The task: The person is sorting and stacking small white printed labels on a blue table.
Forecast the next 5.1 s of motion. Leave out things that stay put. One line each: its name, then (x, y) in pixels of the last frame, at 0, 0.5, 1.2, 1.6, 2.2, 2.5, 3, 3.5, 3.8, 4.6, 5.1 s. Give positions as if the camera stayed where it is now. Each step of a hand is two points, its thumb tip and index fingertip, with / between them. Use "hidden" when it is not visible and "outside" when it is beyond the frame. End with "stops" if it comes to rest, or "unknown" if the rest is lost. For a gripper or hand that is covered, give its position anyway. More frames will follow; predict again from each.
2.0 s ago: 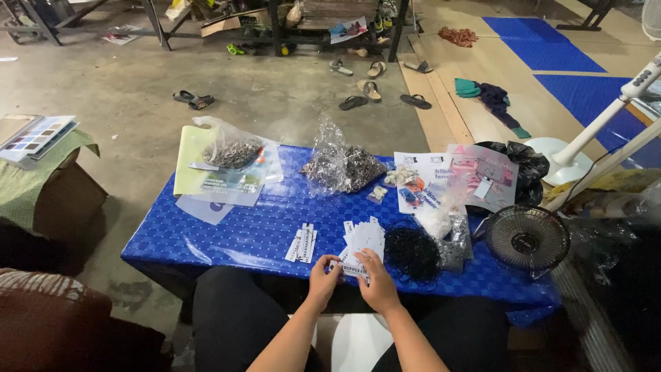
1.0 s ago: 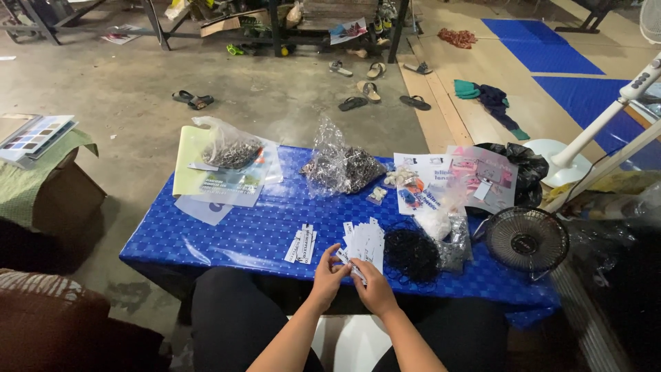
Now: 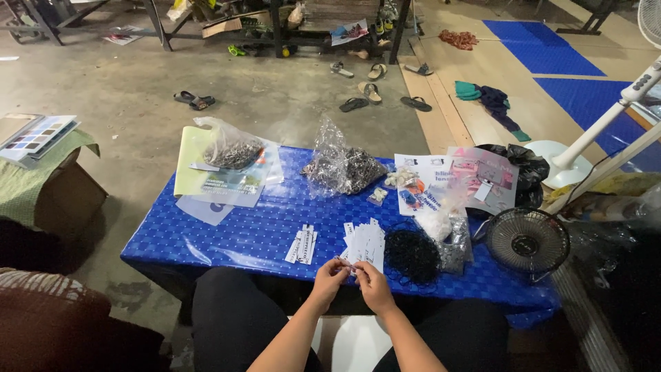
white printed label with black string: (348, 268) (348, 263) (348, 252) (355, 257) (336, 259) (328, 255) (344, 258) (356, 277) stops
left hand: (349, 268)/(350, 267) (347, 266)/(345, 268) (347, 260)/(352, 263) (351, 263)/(355, 265) (338, 263)/(339, 264) (328, 257)/(329, 256) (344, 267)/(346, 262) (358, 284)/(357, 276) (357, 282)/(359, 275) (353, 280)/(357, 278) (353, 280)/(355, 284)
right hand: (357, 270)/(352, 267) (359, 271)/(354, 267) (355, 271)/(348, 261) (354, 271)/(354, 262) (357, 276)/(357, 279) (362, 273)/(361, 277) (368, 268)/(365, 261) (366, 271)/(366, 267) (371, 267)/(371, 261) (369, 274)/(369, 267) (370, 274)/(371, 267)

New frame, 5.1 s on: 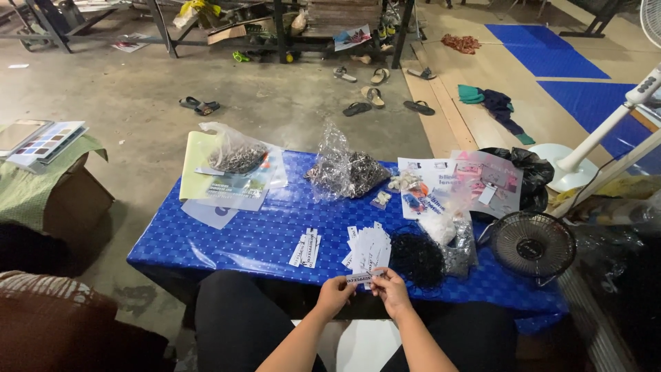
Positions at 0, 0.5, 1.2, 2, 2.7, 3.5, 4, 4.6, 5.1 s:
white printed label with black string: (359, 278) (335, 253) (308, 243) stops
white printed label: hidden hidden hidden (386, 257) (393, 261) (389, 256) (354, 273) (348, 276) (356, 267)
left hand: (355, 284)/(357, 288) (333, 263)/(339, 265) (297, 250)/(317, 246) (331, 260)/(346, 263) (336, 263)/(347, 267) (362, 291)/(368, 286) (362, 291)/(358, 284) (352, 289)/(351, 285) (356, 280)/(355, 273)
right hand: (372, 278)/(373, 271) (381, 270)/(376, 266) (392, 272)/(387, 269) (387, 271)/(388, 267) (394, 270)/(394, 276) (388, 270)/(388, 266) (362, 290)/(365, 286) (391, 271)/(393, 268) (380, 269)/(378, 256)

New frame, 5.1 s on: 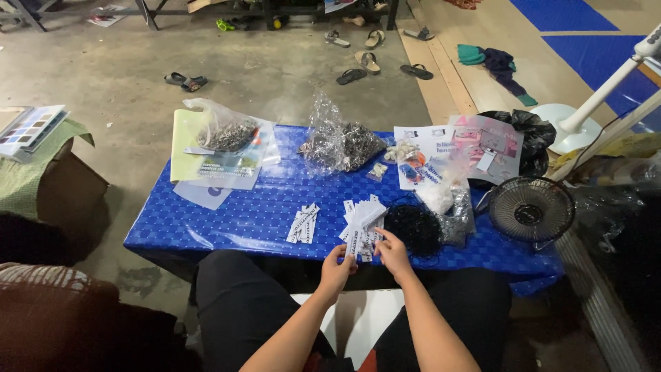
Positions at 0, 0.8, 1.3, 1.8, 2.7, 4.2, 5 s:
white printed label: (352, 242) (349, 247) (355, 237) (355, 238) (355, 257) (344, 256) (353, 258)
thin black string: hidden (401, 235) (406, 210) (363, 234) (365, 252) (365, 244) hidden
left hand: (352, 254)/(352, 247) (351, 263)/(350, 250) (370, 236)/(363, 239) (362, 235)/(364, 237) (355, 263)/(357, 259) (345, 260)/(344, 242) (356, 262)/(359, 255)
right hand: (377, 242)/(375, 229) (400, 239)/(399, 241) (407, 198)/(407, 197) (363, 232)/(363, 231) (370, 256)/(364, 246) (377, 242)/(374, 240) (360, 258)/(363, 265)

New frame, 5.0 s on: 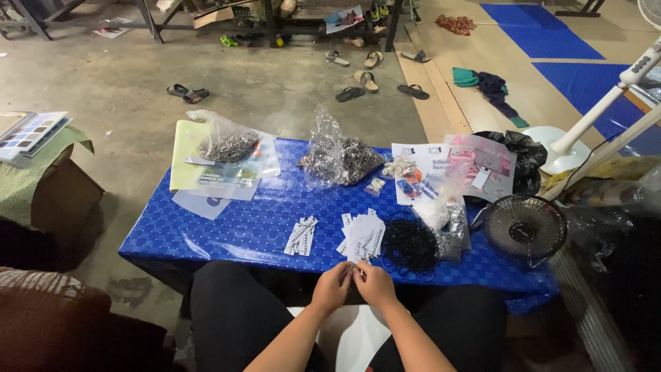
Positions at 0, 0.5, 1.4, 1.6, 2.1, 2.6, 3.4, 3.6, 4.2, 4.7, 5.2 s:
white printed label: (349, 271) (353, 269) (353, 270) (349, 269) (337, 262) (328, 256) (327, 257) (330, 259) (352, 278) stops
left hand: (352, 274)/(355, 267) (350, 276)/(354, 263) (351, 276)/(351, 275) (349, 274)/(350, 274) (342, 259)/(343, 266) (332, 252)/(335, 257) (332, 252)/(336, 255) (334, 252)/(339, 255) (348, 262)/(353, 267) (342, 254)/(346, 254) (343, 258)/(350, 250)
right hand: (356, 271)/(359, 278) (357, 269)/(359, 277) (357, 265)/(360, 266) (358, 264)/(360, 266) (371, 258)/(373, 259) (393, 249)/(394, 251) (395, 250)/(396, 249) (378, 257)/(391, 241) (347, 267)/(343, 258) (351, 267)/(345, 262) (352, 268)/(346, 265)

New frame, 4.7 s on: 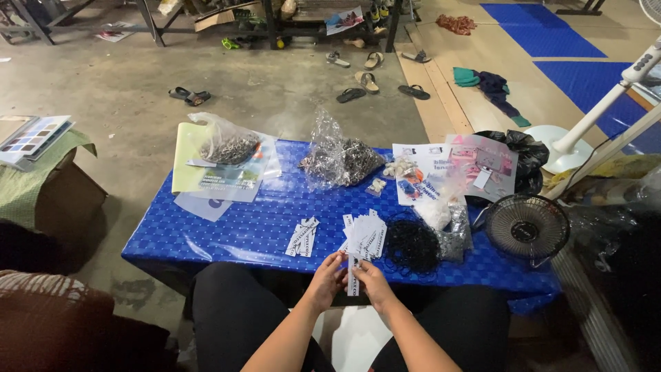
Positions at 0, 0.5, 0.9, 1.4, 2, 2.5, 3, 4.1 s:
white printed label: (353, 276) (356, 277) (366, 271) (388, 263) (388, 256) (366, 273) (360, 282) (365, 264)
thin black string: (350, 267) (352, 268) (353, 265) (372, 272) (376, 273) (359, 271) (349, 270) (358, 267)
left hand: (342, 255)/(347, 255) (343, 259)/(350, 251) (348, 266)/(356, 268) (358, 281)/(361, 281) (369, 295)/(370, 295) (356, 274)/(359, 271) (342, 265)/(346, 264) (351, 277)/(355, 276)
right hand: (352, 268)/(346, 263) (353, 269)/(347, 266) (362, 263)/(358, 263) (386, 259)/(384, 257) (386, 259)/(388, 255) (365, 277)/(361, 279) (359, 287)/(360, 284) (366, 270)/(363, 263)

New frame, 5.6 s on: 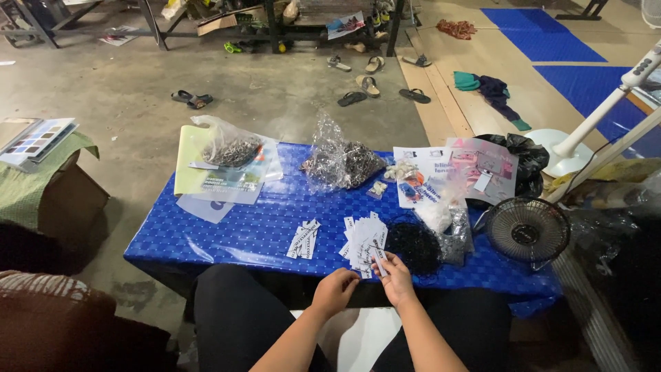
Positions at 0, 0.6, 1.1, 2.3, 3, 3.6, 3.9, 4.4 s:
white printed label: (379, 260) (365, 273) (352, 292) (326, 251) (303, 239) stops
thin black string: (368, 269) (361, 272) (354, 276) (321, 247) hidden hidden hidden hidden
left hand: (356, 281)/(359, 280) (356, 283)/(368, 278) (354, 278)/(357, 276) (323, 255)/(320, 265) (304, 244)/(299, 243) (333, 265)/(339, 253) (355, 279)/(362, 261) (356, 281)/(359, 260)
right hand: (381, 259)/(379, 252) (364, 273)/(361, 269) (359, 292)/(360, 290) (365, 265)/(362, 267) (368, 264)/(364, 264) (391, 260)/(389, 254) (388, 263)/(385, 251) (373, 273)/(370, 254)

